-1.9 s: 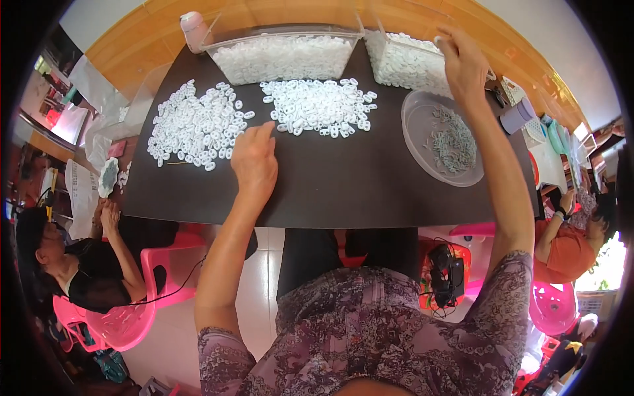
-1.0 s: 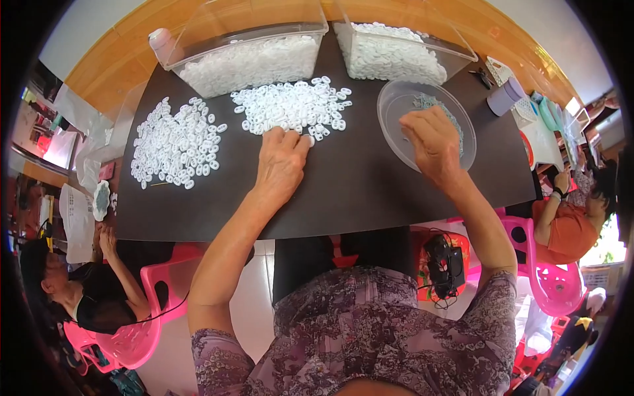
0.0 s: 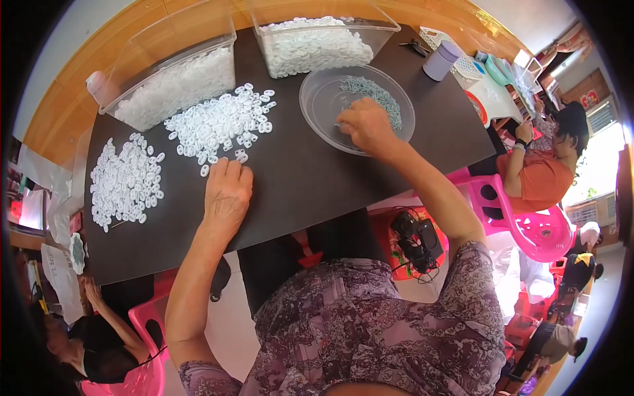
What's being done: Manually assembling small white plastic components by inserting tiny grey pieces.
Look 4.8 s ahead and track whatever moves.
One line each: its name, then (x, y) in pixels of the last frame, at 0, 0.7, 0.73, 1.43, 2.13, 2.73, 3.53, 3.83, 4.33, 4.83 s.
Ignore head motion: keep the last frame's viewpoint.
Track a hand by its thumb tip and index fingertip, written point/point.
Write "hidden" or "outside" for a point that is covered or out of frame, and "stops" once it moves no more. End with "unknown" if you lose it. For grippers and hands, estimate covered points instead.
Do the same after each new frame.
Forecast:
small white plastic insert: hidden (256, 195) (256, 196) (245, 197) (243, 208) (239, 211) (237, 212) (230, 210) (226, 206) (222, 207)
tiny grey spring: hidden hidden hidden hidden (249, 204) (244, 208) (241, 209) (238, 208) (233, 206) (228, 204)
left hand: (243, 182)/(244, 179) (251, 196)/(250, 191) (251, 198)/(251, 193) (241, 197)/(244, 192) (241, 207)/(244, 205) (238, 209)/(241, 209) (237, 212)/(239, 212) (231, 212)/(233, 210) (228, 207)/(230, 205) (221, 207)/(223, 204)
right hand: (347, 125)/(345, 121) (348, 118)/(344, 116) (348, 118)/(344, 116) (343, 114)/(345, 111) (255, 204)/(252, 194) (250, 209)/(248, 200) (243, 211)/(241, 202) (242, 204)/(243, 200) (235, 202)/(238, 201) (255, 159)/(248, 154)

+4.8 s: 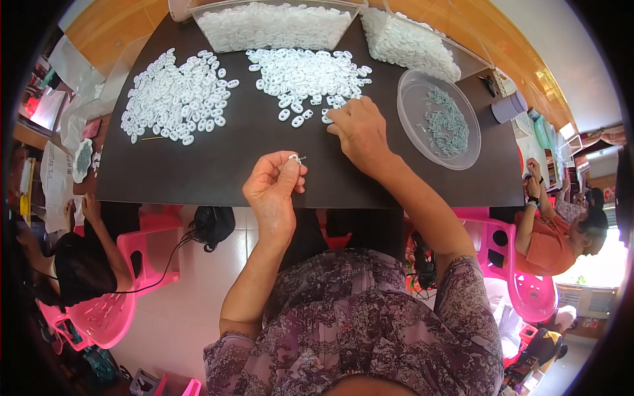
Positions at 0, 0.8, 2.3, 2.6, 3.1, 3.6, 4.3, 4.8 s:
small white plastic insert: (294, 158) (295, 160) (299, 168) (298, 171) (298, 169) (297, 170) (302, 171) (305, 175)
white oval two-hole plastic shell: (327, 120) (330, 134) (310, 156) (306, 158) (302, 162) (299, 163) (304, 164) (308, 168)
left hand: (294, 159)/(296, 156) (293, 159)/(295, 157) (293, 168)/(294, 162) (293, 169)/(293, 164) (294, 167)/(294, 162) (293, 167)/(292, 154) (292, 167)/(296, 155) (302, 172)/(302, 158)
right hand: (336, 125)/(333, 117) (333, 137)/(333, 129) (317, 154)/(312, 148) (313, 155)/(307, 149) (310, 160)/(303, 153) (309, 170)/(302, 157) (314, 171)/(311, 153) (316, 178)/(313, 156)

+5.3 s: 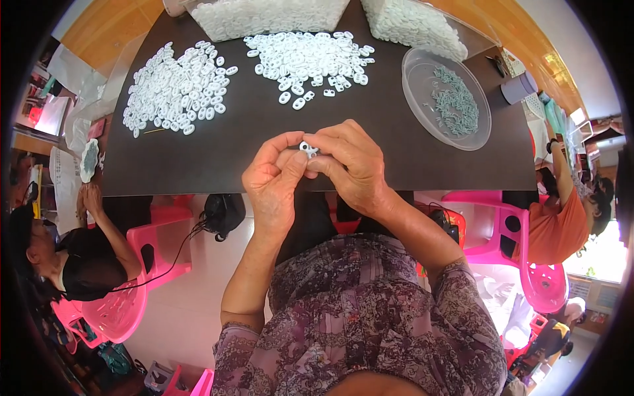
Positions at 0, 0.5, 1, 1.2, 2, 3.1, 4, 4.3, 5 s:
small white plastic insert: (309, 154) (308, 153) (306, 153) (306, 151) (308, 158) (312, 168) (323, 142) (324, 148) hidden
white oval two-hole plastic shell: (308, 148) (307, 147) (307, 147) (306, 144) (308, 151) (311, 162) (323, 140) (324, 144) hidden
left hand: (302, 154)/(302, 138) (301, 152)/(301, 136) (298, 151)/(299, 139) (298, 149)/(299, 136) (298, 155)/(299, 143) (297, 169)/(300, 155) (311, 140)/(318, 139) (306, 148)/(313, 134) (271, 115)/(271, 105)
right hand: (319, 158)/(311, 139) (318, 156)/(313, 136) (316, 156)/(313, 135) (316, 154)/(315, 132) (311, 161)/(315, 145) (311, 165)/(316, 151) (322, 144)/(329, 139) (331, 143)/(336, 136) (405, 24)/(404, 14)

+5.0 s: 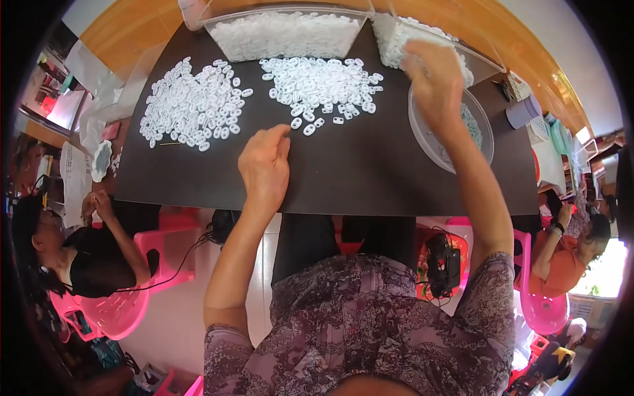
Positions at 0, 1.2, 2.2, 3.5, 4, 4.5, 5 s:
small white plastic insert: (318, 123) hidden hidden (333, 177) (337, 185) (330, 187) (313, 186)
tiny grey spring: hidden hidden hidden hidden (370, 166) (345, 174) (320, 182)
left hand: (284, 140)/(285, 131) (332, 153)/(336, 149) (340, 175)/(348, 163) (330, 174)/(331, 166) (337, 187)/(331, 175) (332, 193)/(326, 182) (311, 184)/(313, 180)
right hand: (414, 57)/(414, 47) (439, 138)/(437, 132) (442, 128)/(441, 120) (431, 124)/(433, 122) (378, 166)/(378, 155) (338, 183)/(336, 176) (328, 181)/(328, 174)

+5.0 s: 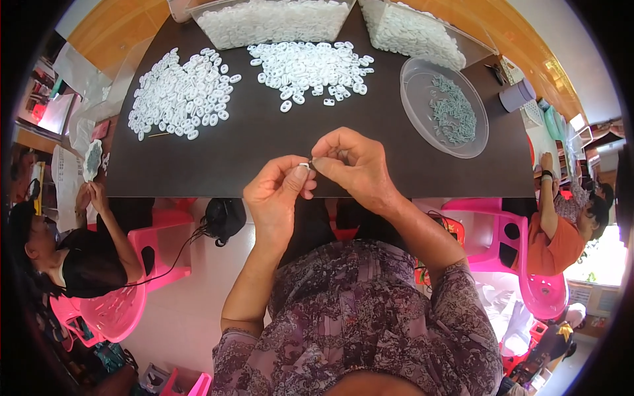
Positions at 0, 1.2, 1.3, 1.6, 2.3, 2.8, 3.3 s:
small white plastic insert: (304, 166) (298, 169) (298, 169) (297, 170) (290, 165) (287, 163) (271, 161)
tiny grey spring: (311, 162) (305, 169) (305, 169) (303, 170) (296, 165) (287, 162) (278, 160)
left hand: (302, 165)/(304, 161) (294, 168)/(299, 167) (294, 168)/(299, 167) (295, 171)/(299, 169) (289, 166)/(293, 166) (287, 163)/(291, 161) (267, 160)/(270, 155)
right hand: (319, 162)/(318, 154) (312, 167)/(312, 161) (312, 168)/(311, 162) (309, 169)/(308, 162) (301, 167)/(301, 160) (301, 163)/(302, 161) (342, 137)/(336, 126)

